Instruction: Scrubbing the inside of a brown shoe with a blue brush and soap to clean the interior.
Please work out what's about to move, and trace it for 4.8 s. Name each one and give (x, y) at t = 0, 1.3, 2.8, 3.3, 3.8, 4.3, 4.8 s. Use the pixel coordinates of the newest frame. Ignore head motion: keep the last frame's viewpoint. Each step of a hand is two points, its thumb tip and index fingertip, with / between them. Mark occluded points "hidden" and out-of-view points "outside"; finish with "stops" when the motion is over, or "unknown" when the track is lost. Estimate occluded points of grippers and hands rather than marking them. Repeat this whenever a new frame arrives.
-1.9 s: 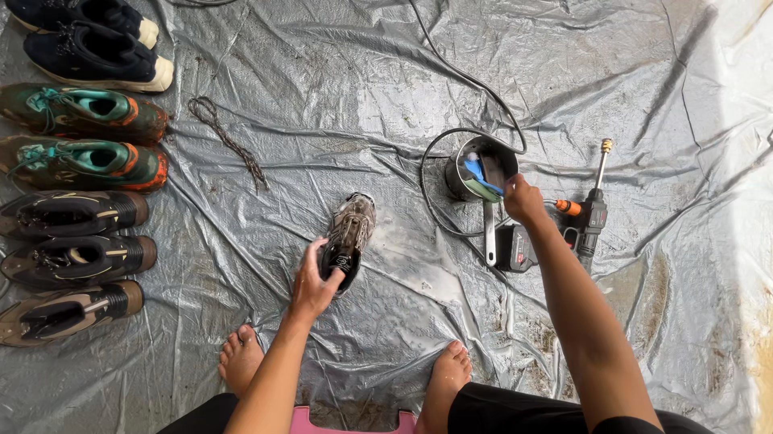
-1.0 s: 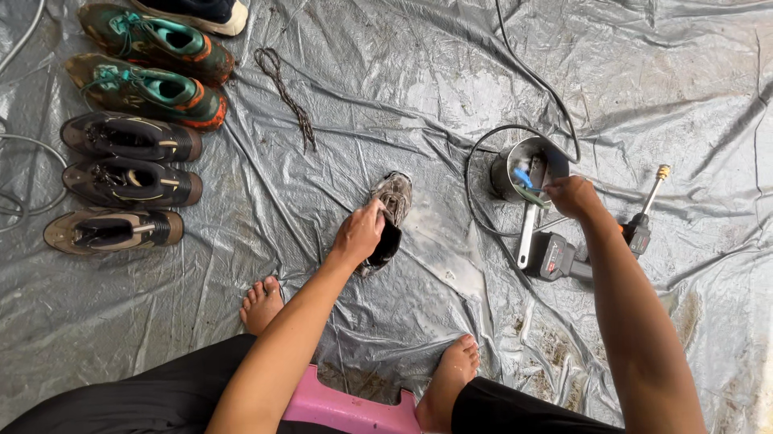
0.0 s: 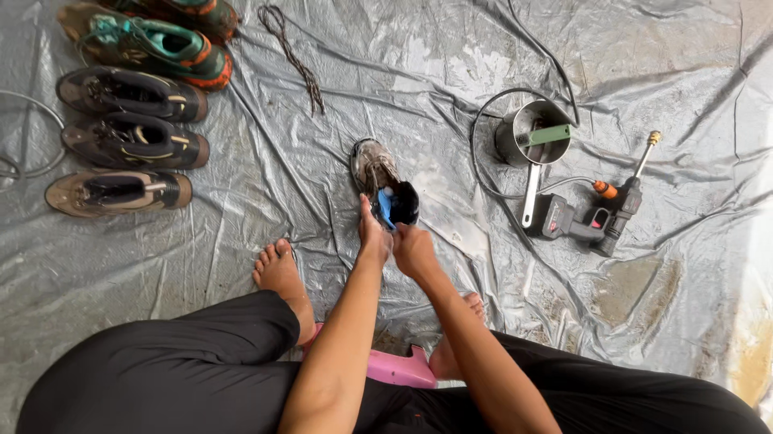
soapy brown shoe: (383, 183) (378, 191) (396, 209) (398, 207) (376, 215) (368, 216) (369, 212)
blue brush: (385, 207) (378, 211) (422, 236) (430, 233) (422, 243) (412, 234) (408, 232)
left hand: (369, 198)/(384, 208) (361, 198)/(376, 213) (378, 228)/(397, 231) (409, 219)/(442, 226) (398, 227)/(416, 226) (395, 216)/(413, 214) (382, 209)/(406, 205)
right hand: (393, 236)/(393, 238) (389, 232)/(380, 228) (441, 258)/(439, 261) (443, 260)/(448, 262) (447, 269)/(450, 272) (429, 259)/(431, 263) (426, 268)/(426, 266)

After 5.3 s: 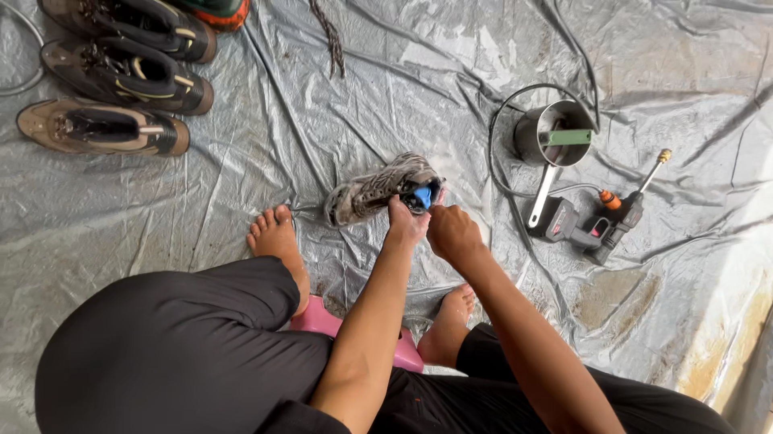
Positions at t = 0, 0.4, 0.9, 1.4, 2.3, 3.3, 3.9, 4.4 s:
soapy brown shoe: (382, 189) (382, 181) (379, 184) (381, 182) (418, 169) (454, 178) (460, 182) (461, 193)
blue brush: (422, 198) (421, 200) (411, 191) (418, 200) (443, 204) (448, 220) (445, 224) (455, 211)
left hand: (395, 185)/(413, 181) (396, 176)/(413, 175) (391, 178)/(416, 176) (388, 174)/(419, 180) (434, 187)/(430, 206) (441, 188)/(444, 217) (450, 186)/(449, 218) (452, 183)/(435, 199)
right hand: (436, 231)/(431, 225) (444, 235)/(442, 231) (428, 215)/(430, 222) (441, 225)/(439, 235) (471, 214)/(470, 223) (469, 232)/(463, 234) (455, 239)/(451, 246) (479, 228)/(474, 226)

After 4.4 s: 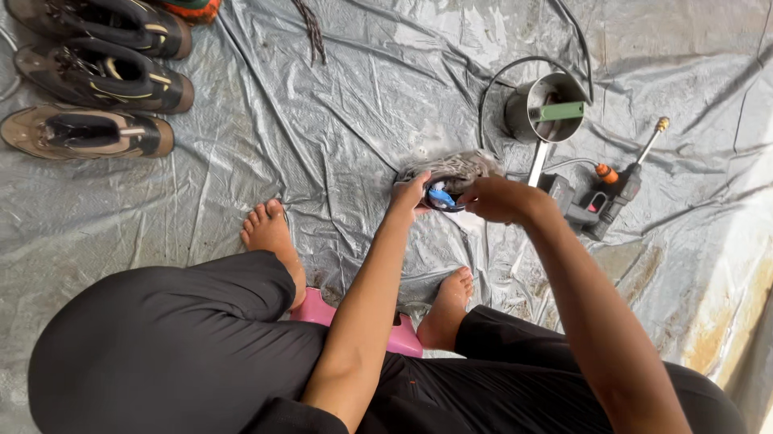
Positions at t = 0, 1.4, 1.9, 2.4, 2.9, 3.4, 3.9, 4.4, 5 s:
soapy brown shoe: (448, 177) (449, 182) (444, 186) (448, 185) (442, 184) (439, 177) (440, 175) (432, 180) (431, 185)
blue brush: (442, 197) (454, 200) (437, 200) (434, 199) (433, 191) (555, 97) (550, 101) (437, 209) (422, 214)
left hand: (438, 168)/(423, 186) (415, 174)/(441, 193) (413, 173)/(435, 194) (411, 172)/(427, 189) (412, 169)/(428, 190) (399, 162)/(414, 180) (401, 158)/(434, 180) (400, 180)/(427, 188) (396, 190)/(426, 192)
right hand: (466, 211)/(462, 210) (479, 218)/(477, 226) (457, 219)/(453, 222) (448, 218)/(443, 218) (450, 201)/(443, 203) (557, 117)/(552, 116) (570, 114)/(565, 115) (465, 222)/(461, 223) (443, 231)/(446, 242)

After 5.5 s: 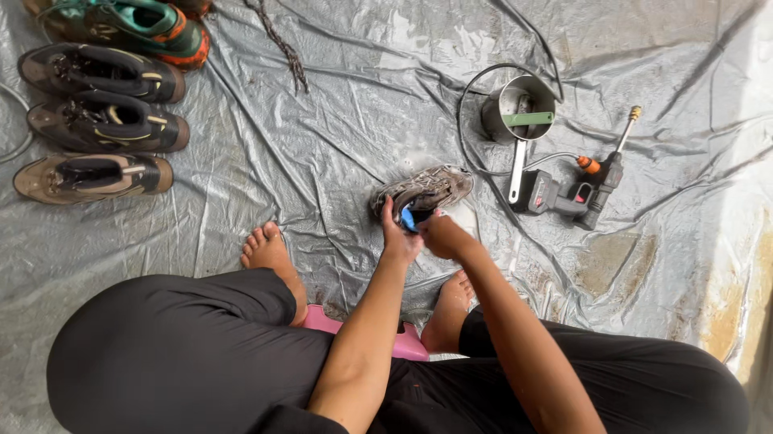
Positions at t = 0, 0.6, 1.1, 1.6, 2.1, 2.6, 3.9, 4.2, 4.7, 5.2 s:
blue brush: (408, 218) (425, 219) (420, 214) (407, 211) (412, 218) (412, 221) (407, 222) (410, 218) (415, 217) (407, 219)
right hand: (419, 240)/(418, 247) (444, 237)/(445, 246) (442, 229)/(442, 236) (419, 230)/(415, 232) (432, 229)/(431, 237) (439, 250)/(440, 253) (418, 241)/(420, 251) (421, 235)/(420, 246) (441, 233)/(438, 238) (416, 232)/(404, 231)

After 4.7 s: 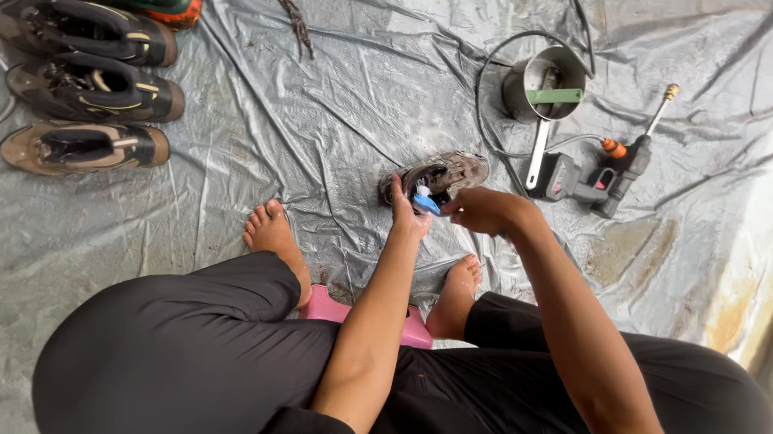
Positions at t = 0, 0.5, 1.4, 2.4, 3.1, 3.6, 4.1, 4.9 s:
soapy brown shoe: (434, 180) (435, 180) (427, 159) (422, 171) (429, 177) (436, 179) stops
blue brush: (426, 203) (419, 205) (543, 81) (412, 206) (419, 207) (424, 206) (427, 209) (418, 208)
left hand: (394, 173)/(422, 175) (395, 175)/(424, 179) (381, 165)/(414, 175) (450, 213)/(402, 172) (395, 178)/(419, 180) (398, 181)/(424, 183) (394, 186)/(417, 186) (396, 187)/(419, 197)
right hand: (454, 221)/(450, 226) (428, 219)/(414, 217) (540, 93)/(533, 91) (421, 230)/(417, 231) (428, 229)/(425, 232) (439, 237)/(437, 238) (445, 233)/(441, 233) (435, 228)/(430, 232)

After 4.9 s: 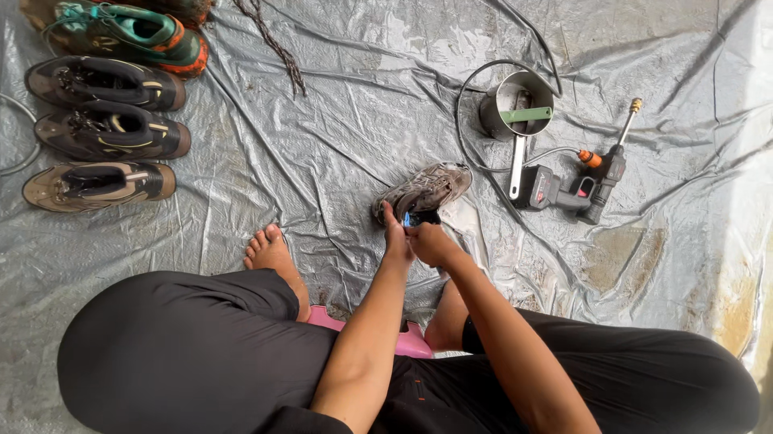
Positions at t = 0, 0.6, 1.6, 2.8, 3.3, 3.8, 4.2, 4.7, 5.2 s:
blue brush: (407, 221) (418, 226) (414, 224) (434, 219) (422, 217) (438, 222) (420, 214) (417, 220) (411, 220)
left hand: (385, 202)/(409, 211) (396, 199)/(426, 202) (395, 199)/(418, 219) (387, 194)/(416, 199) (389, 190)/(416, 198) (389, 190)/(420, 198) (397, 190)/(425, 191) (396, 191)/(421, 193) (404, 202)/(425, 205)
right hand: (424, 238)/(421, 242) (423, 247)/(420, 250) (419, 242)/(415, 247) (457, 242)/(452, 241) (440, 238)/(435, 238) (461, 240)/(456, 242) (428, 236)/(423, 234) (445, 242)/(434, 241) (437, 233)/(434, 230)

